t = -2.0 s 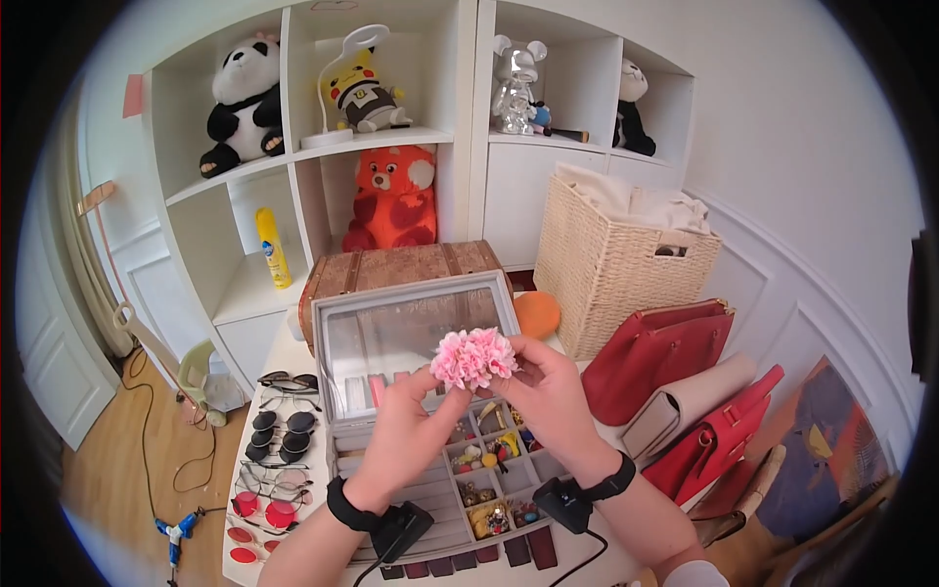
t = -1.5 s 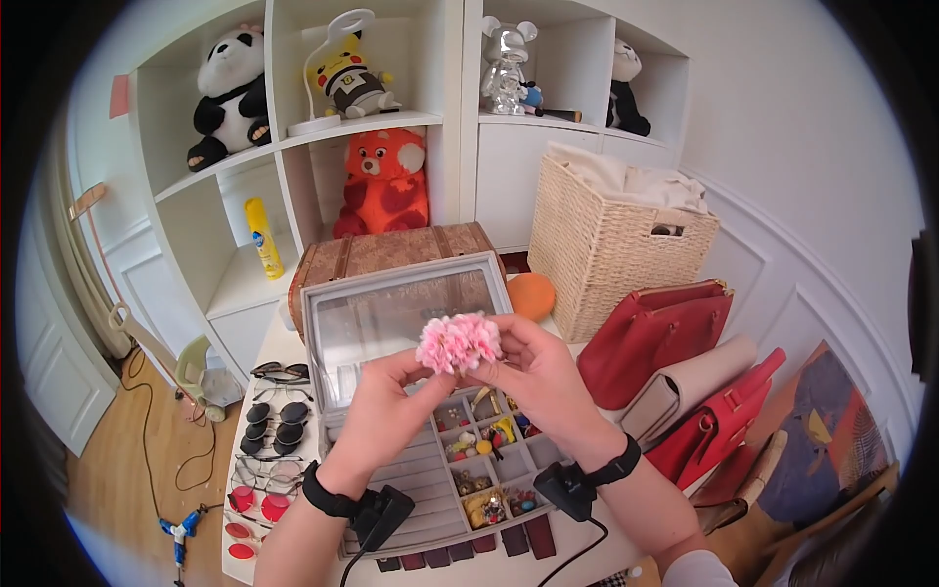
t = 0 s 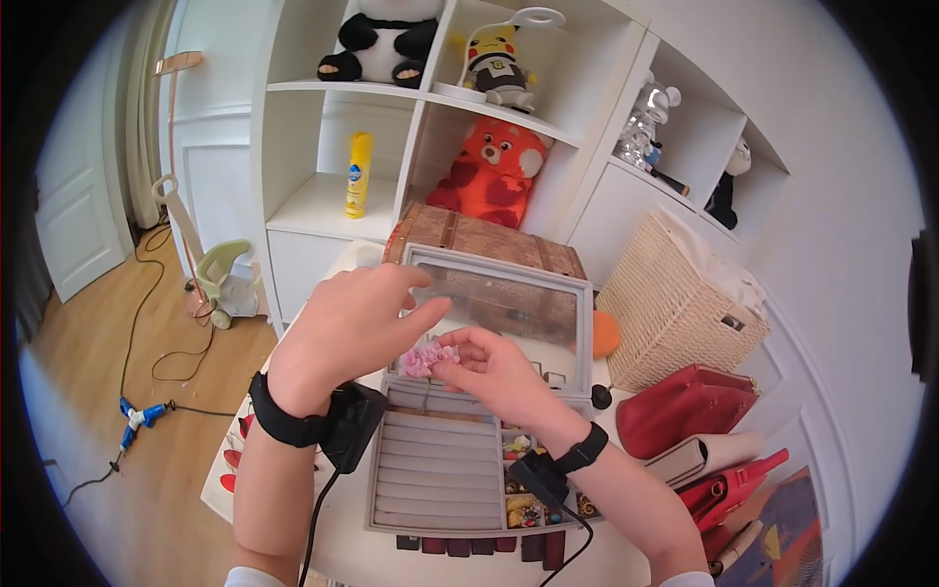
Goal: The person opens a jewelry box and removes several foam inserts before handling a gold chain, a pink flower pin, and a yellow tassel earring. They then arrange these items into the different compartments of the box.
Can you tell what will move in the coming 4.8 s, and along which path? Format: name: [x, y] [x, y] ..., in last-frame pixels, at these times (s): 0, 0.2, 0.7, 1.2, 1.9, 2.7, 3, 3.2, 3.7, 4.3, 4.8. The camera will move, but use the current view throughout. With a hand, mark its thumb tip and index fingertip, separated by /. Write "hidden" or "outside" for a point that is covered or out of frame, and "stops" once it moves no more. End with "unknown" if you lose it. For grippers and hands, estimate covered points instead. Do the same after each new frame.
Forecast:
pink flower pin: [427, 358] [422, 361] [419, 363] [433, 366] [440, 375] hidden hidden hidden hidden hidden hidden
black bobby pin: hidden hidden hidden hidden hidden hidden hidden [539, 394] [536, 388] [568, 368] [565, 352]
black bobby pin: hidden hidden hidden hidden hidden hidden hidden [542, 394] [539, 389] [576, 369] [604, 350]
left hand: [438, 301]/[415, 292] [438, 303]/[414, 285] [440, 312]/[425, 293] [441, 341]/[434, 313] [429, 390]/[443, 364] [432, 391]/[445, 364] [497, 424]/[502, 382] [491, 414]/[495, 372] [487, 413]/[492, 373] [550, 371]/[548, 364] [549, 366]/[538, 361]
right hand: [433, 365]/[435, 349] [429, 369]/[430, 351] [426, 376]/[431, 355] [471, 357]/[470, 342] [552, 373]/[555, 367] [561, 376]/[558, 366] [555, 392]/[554, 385] [553, 394]/[555, 386] [556, 388]/[556, 382] [591, 378]/[590, 368] [620, 369]/[621, 363]

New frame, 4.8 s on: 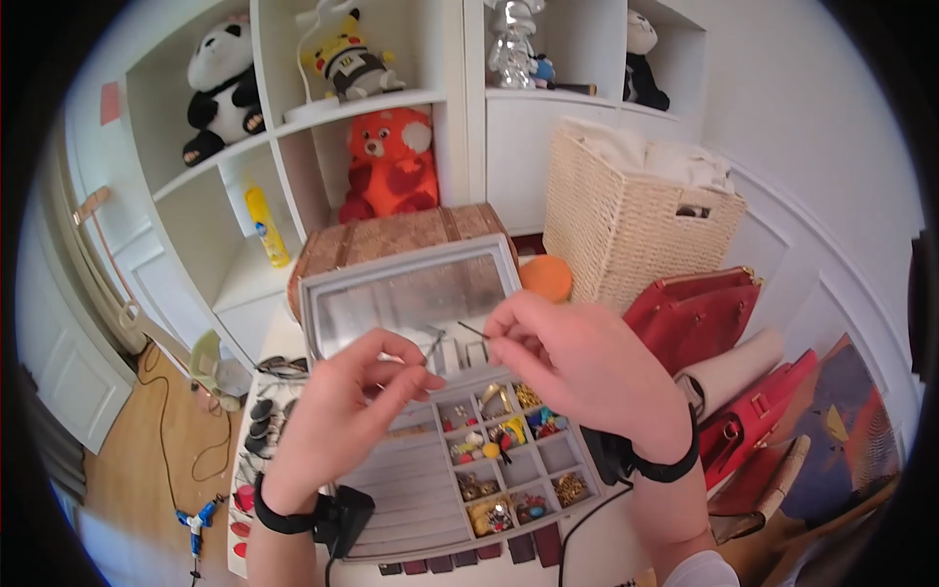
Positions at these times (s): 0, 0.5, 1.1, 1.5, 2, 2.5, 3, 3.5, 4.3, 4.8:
black bobby pin: [433, 346] [435, 345] [435, 344] [437, 347] [452, 363] [439, 361] [426, 359] [445, 366] [452, 383] [451, 373]
black bobby pin: [472, 330] [459, 336] [463, 337] [462, 341] [459, 357] [458, 344] [457, 330] [458, 340] [460, 352] [472, 333]
left hand: [414, 370]/[406, 368] [422, 368]/[417, 368] [418, 366]/[417, 363] [421, 365]/[419, 365] [433, 384]/[435, 376] [434, 401]/[440, 389] [410, 389]/[424, 380] [440, 384]/[441, 364] [454, 401]/[455, 400] [445, 390]/[447, 384]
right hand: [503, 346]/[506, 336] [483, 353]/[492, 336] [485, 352]/[493, 336] [494, 349]/[494, 343] [483, 363]/[474, 350] [465, 374]/[470, 361] [479, 308]/[479, 299] [454, 363]/[462, 340] [451, 363]/[457, 352] [463, 342]/[457, 338]

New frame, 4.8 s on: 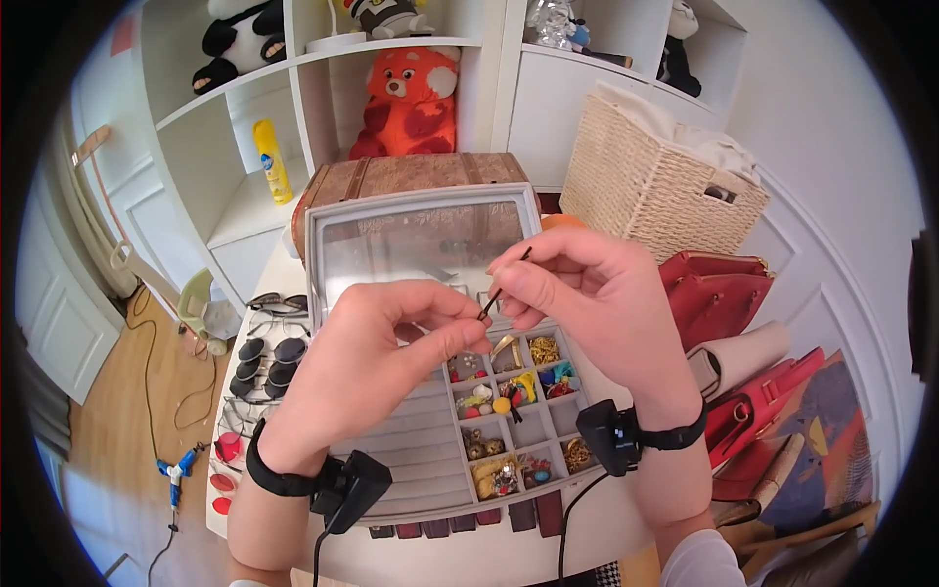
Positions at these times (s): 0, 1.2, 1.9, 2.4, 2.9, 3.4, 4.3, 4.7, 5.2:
black bobby pin: [486, 310] hidden [648, 305] [670, 304] [680, 299] [668, 303] hidden hidden hidden
black bobby pin: [518, 266] hidden [647, 305] [660, 303] [668, 298] [657, 302] hidden hidden hidden
gold chain with ring clasp: [577, 455] [577, 455] [577, 455] [577, 455] [580, 453] [581, 458] [517, 342] [476, 318] [465, 303]
left hand: [477, 329]/[476, 325] [458, 392]/[457, 383] [511, 408]/[518, 391] [587, 443]/[565, 432] [577, 437]/[567, 426] [574, 446]/[584, 442] [519, 296]/[508, 276] [478, 280]/[478, 266] [435, 272]/[454, 266]
right hand: [509, 273]/[498, 270] [604, 314]/[599, 323] [660, 308]/[658, 303] [676, 318]/[673, 308] [683, 312]/[680, 304] [675, 312]/[673, 307] [650, 277]/[635, 262] [504, 297]/[494, 293] [514, 284]/[516, 287]

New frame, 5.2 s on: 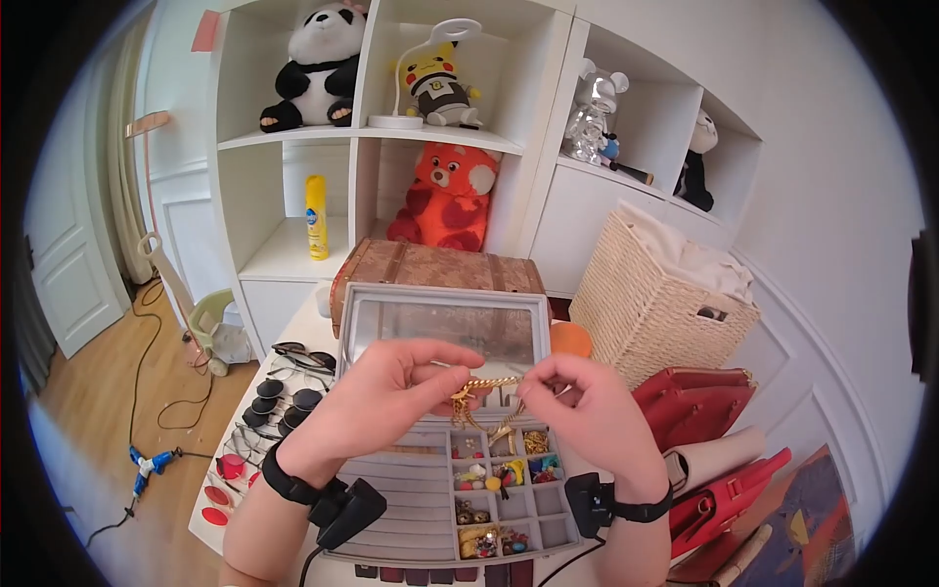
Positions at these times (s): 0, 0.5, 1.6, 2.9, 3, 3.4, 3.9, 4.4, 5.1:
black bobby pin: hidden [554, 338] hidden [417, 501] stops
black bobby pin: hidden [559, 343] hidden [406, 489] stops
gold chain with ring clasp: [481, 398] [520, 401] [502, 403] [463, 433] [485, 416] [488, 399] [496, 387] [506, 384] [505, 392]
left hand: [465, 372]/[478, 367] [489, 401]/[500, 409] [472, 347]/[479, 375] [487, 374]/[488, 384] [492, 384]/[492, 392] [487, 383]/[490, 394] [485, 387]/[500, 378] [491, 380]/[505, 373] [484, 374]/[502, 384]
right hand: [522, 389]/[523, 390] [558, 358]/[558, 365] [571, 427]/[573, 424] [527, 401]/[527, 334] [515, 409]/[511, 342] [513, 404]/[500, 375] [525, 399]/[518, 381] [528, 389]/[524, 373] [531, 391]/[521, 374]

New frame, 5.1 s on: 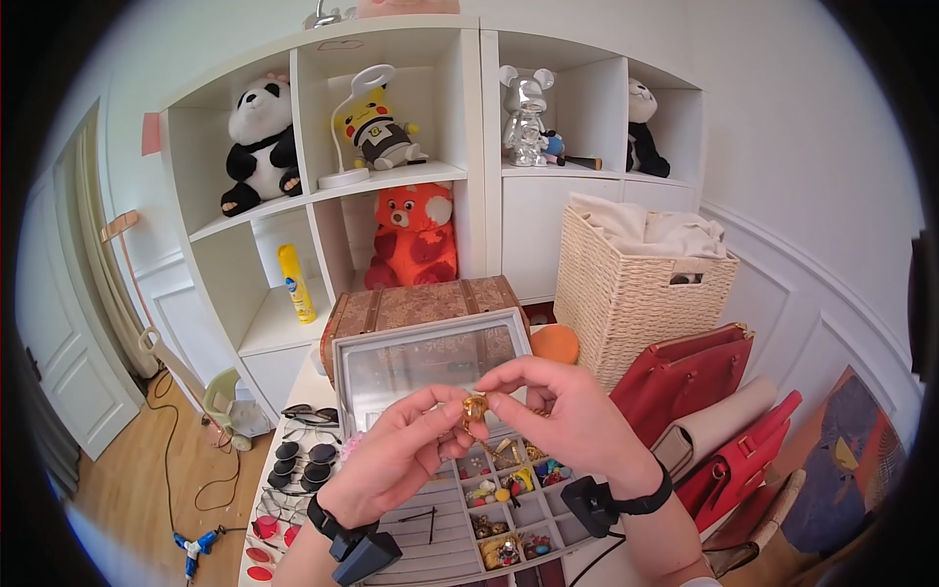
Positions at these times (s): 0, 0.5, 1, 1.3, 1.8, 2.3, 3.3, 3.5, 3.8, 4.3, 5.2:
left hand: [449, 398]/[470, 403] [454, 405]/[466, 408] [456, 400]/[468, 410] [445, 392]/[459, 396] [445, 393]/[456, 388] [457, 401]/[471, 394] [463, 405]/[473, 393] [459, 404]/[476, 406] [455, 405]/[464, 413] [465, 415]/[469, 415] [483, 421]/[481, 412]

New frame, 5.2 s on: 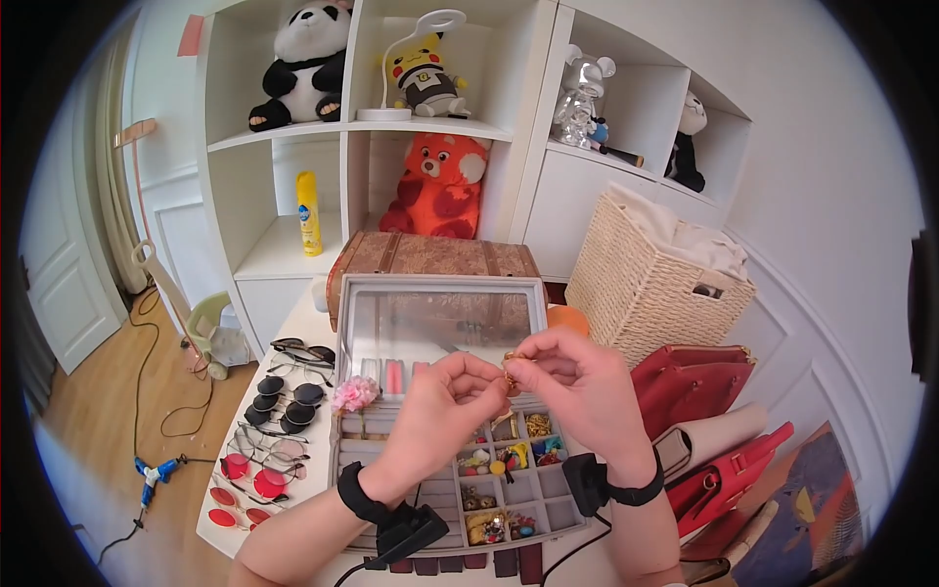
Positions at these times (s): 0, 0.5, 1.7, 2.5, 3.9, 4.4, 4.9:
gold chain with ring clasp: [511, 379] [505, 370] [506, 375] [504, 384] [505, 359] [531, 349] [520, 323]
left hand: [503, 386]/[500, 377] [488, 367]/[496, 366] [483, 363]/[499, 362] [489, 375]/[500, 378] [492, 377]/[500, 346] [443, 320]/[459, 320] [392, 294]/[390, 302]
right hand: [514, 365]/[521, 357] [524, 356]/[531, 350] [519, 375]/[525, 362] [513, 385]/[519, 371] [532, 341]/[540, 329] [629, 299]/[631, 295] [671, 286]/[670, 286]

